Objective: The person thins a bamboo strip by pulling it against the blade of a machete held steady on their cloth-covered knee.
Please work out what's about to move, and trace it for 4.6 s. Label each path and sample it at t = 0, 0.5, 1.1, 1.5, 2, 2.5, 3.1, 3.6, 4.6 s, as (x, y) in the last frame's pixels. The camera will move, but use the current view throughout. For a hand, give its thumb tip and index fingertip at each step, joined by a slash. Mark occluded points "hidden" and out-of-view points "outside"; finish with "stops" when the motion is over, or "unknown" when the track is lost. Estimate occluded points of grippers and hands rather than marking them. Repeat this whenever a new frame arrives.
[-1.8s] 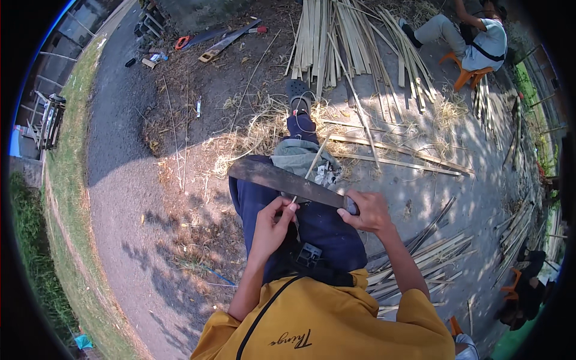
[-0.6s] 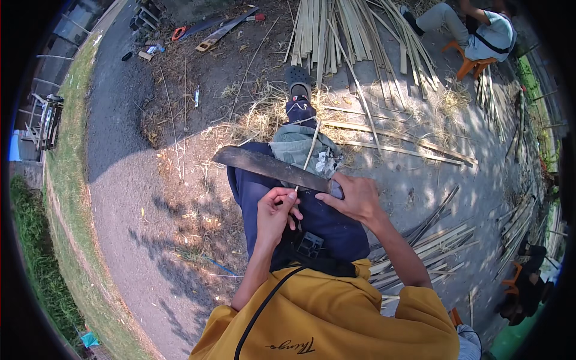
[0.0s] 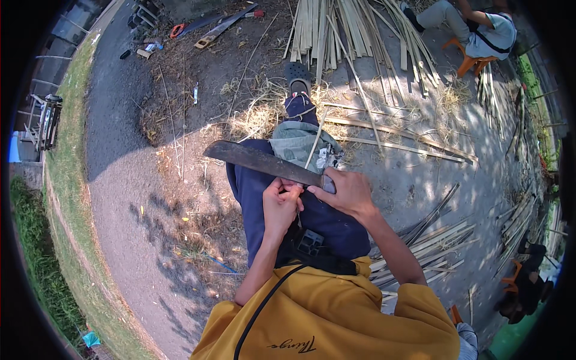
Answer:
machete with a dark blade: (268, 164) (268, 161) (277, 157) (282, 151) (274, 161) (283, 147) (284, 157) (284, 142) (289, 136)
thin bamboo strip: (293, 198) (291, 198) (286, 205) (291, 200) (287, 202) (286, 195) (285, 198) (285, 182) (274, 199)
left hand: (299, 181)/(297, 182) (295, 191)/(294, 192) (293, 194)/(292, 194) (299, 191)/(298, 194) (292, 192)/(291, 194) (293, 185)/(292, 188) (291, 185)/(290, 188) (294, 168)/(292, 171) (296, 168)/(294, 171)
right hand: (310, 188)/(328, 176) (309, 185)/(327, 177) (314, 185)/(331, 177) (319, 180)/(338, 173) (317, 183)/(334, 175) (320, 178)/(334, 169) (320, 185)/(334, 172) (322, 168)/(341, 164) (327, 158)/(343, 152)

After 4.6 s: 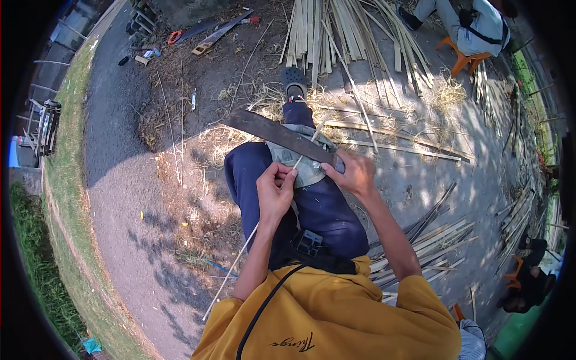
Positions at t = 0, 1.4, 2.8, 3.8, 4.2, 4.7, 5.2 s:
machete with a dark blade: (286, 139) (297, 127) (294, 137) (313, 117) (318, 116) (289, 152) (290, 138)
thin bamboo strip: (273, 200) (284, 186) (285, 190) (284, 196) (284, 192) stops
right hand: (324, 159)/(339, 153) (327, 157)/(340, 155) (325, 165)/(339, 162) (335, 146)/(346, 151) (339, 145)/(351, 150) (324, 172)/(339, 165) (325, 162)/(338, 161)

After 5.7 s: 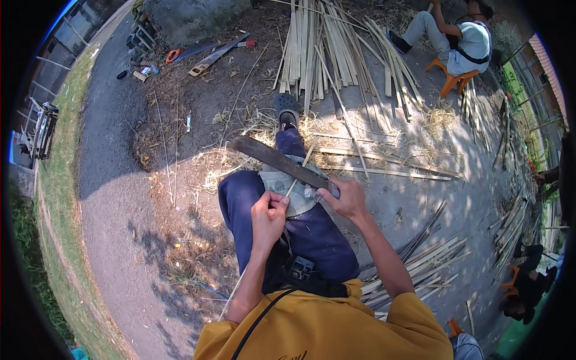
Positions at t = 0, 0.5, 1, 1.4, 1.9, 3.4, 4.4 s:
machete with a dark blade: (287, 166) (289, 158) (299, 147) (297, 149) (289, 166) (308, 144) (283, 179)
left hand: (285, 196)/(283, 199) (283, 196)/(283, 198) (283, 196)/(282, 199) (284, 197)/(282, 200) (285, 195)/(282, 198) (286, 197)/(282, 200) (288, 212)/(290, 214)
right hand: (318, 188)/(330, 187) (319, 186)/(333, 187) (325, 177)/(336, 179) (324, 177)/(337, 179) (322, 186)/(335, 182) (333, 174)/(348, 175) (318, 206)/(334, 198)

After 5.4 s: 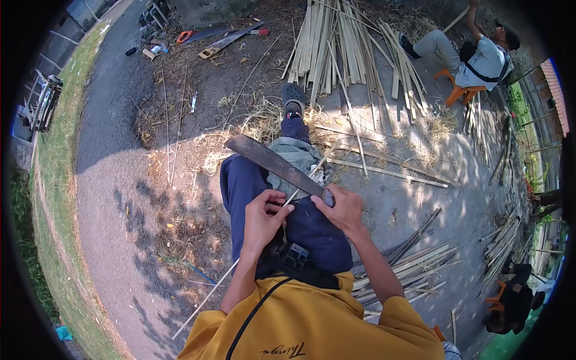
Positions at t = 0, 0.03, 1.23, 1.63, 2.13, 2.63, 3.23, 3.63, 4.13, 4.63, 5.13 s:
machete with a dark blade: (281, 168) (281, 168) (284, 163) (276, 173) (289, 158) (283, 172) (273, 172) (271, 164) (266, 170) (309, 149) (288, 162)
thin bamboo strip: (265, 229) (265, 229) (287, 211) (297, 202) (267, 237) (269, 246) (278, 219) (290, 202) (294, 198) (287, 194) (264, 222)
left hand: (289, 203)/(284, 196) (286, 206)/(281, 199) (288, 207)/(287, 209) (299, 193)/(298, 193) (276, 225)/(274, 228) (273, 242)/(271, 242) (281, 218)/(276, 219) (291, 200)/(288, 201) (295, 197)/(293, 196) (286, 187)/(293, 191) (270, 217)/(274, 211)
right hand: (312, 197)/(328, 192) (311, 197)/(328, 192) (310, 194)/(323, 191) (307, 199)/(319, 190) (314, 190)/(326, 187) (313, 200)/(324, 192) (310, 200)/(326, 193) (308, 193)/(326, 191) (304, 198)/(322, 190) (329, 199)/(338, 195) (319, 201)/(330, 194)

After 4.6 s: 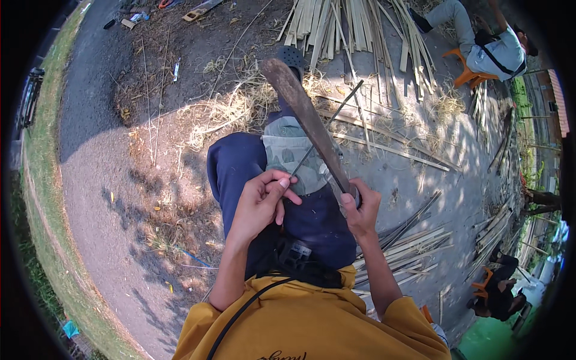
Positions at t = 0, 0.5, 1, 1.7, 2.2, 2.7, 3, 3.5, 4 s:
machete with a dark blade: (314, 128) (288, 144) (258, 158) (254, 159) (255, 158) (255, 157) (250, 163) (257, 156) (253, 159)
thin bamboo strip: (287, 184) (260, 217) (260, 217) (262, 215) (268, 211) (275, 208) (282, 196) (276, 209) (292, 184)
left hand: (287, 177)/(294, 180) (267, 211)/(272, 204) (271, 211)/(268, 204) (279, 194)/(282, 203) (279, 196)/(280, 200) (281, 194)/(284, 200) (288, 187)/(289, 186) (273, 214)/(275, 213) (290, 186)/(291, 189)
right hand: (337, 191)/(346, 184) (324, 193)/(337, 183) (301, 191)/(324, 179) (299, 190)/(319, 178) (300, 191)/(321, 175) (300, 191)/(320, 176) (298, 193)/(318, 179) (302, 189)/(322, 179) (299, 188)/(318, 175)

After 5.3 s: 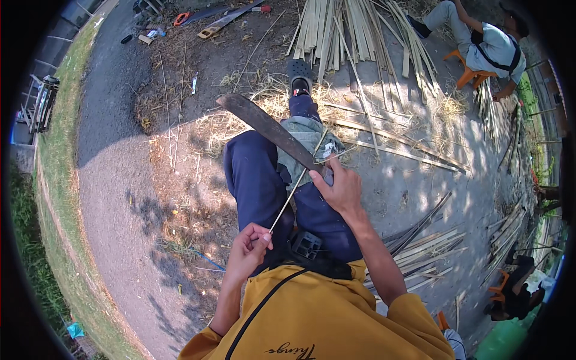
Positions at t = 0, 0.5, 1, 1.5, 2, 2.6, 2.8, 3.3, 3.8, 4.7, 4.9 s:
machete with a dark blade: (275, 134) (277, 141) (276, 141) (276, 137) (280, 139) (270, 154) (270, 154) (270, 153) (271, 147) (268, 152) (264, 152)
thin bamboo strip: (270, 234) (281, 214) (269, 221) (264, 224) (269, 216) (279, 209) (286, 203) (289, 203) (281, 220) (276, 230) (280, 228)
left hand: (268, 233)/(269, 232) (291, 194)/(299, 201) (286, 197)/(286, 194) (280, 202)/(280, 202) (276, 206)/(281, 209) (292, 193)/(288, 197) (296, 189)/(294, 192) (300, 185)/(297, 188) (290, 203)/(287, 208) (287, 214)/(283, 220) (291, 211)/(286, 216)
right hand: (310, 172)/(326, 162) (313, 175)/(330, 169) (311, 177)/(328, 170) (310, 173)/(327, 166) (315, 176)/(331, 169) (310, 183)/(329, 174) (311, 183)/(329, 174) (309, 183)/(328, 174) (308, 179)/(327, 173) (304, 185)/(324, 175) (303, 183)/(323, 175)

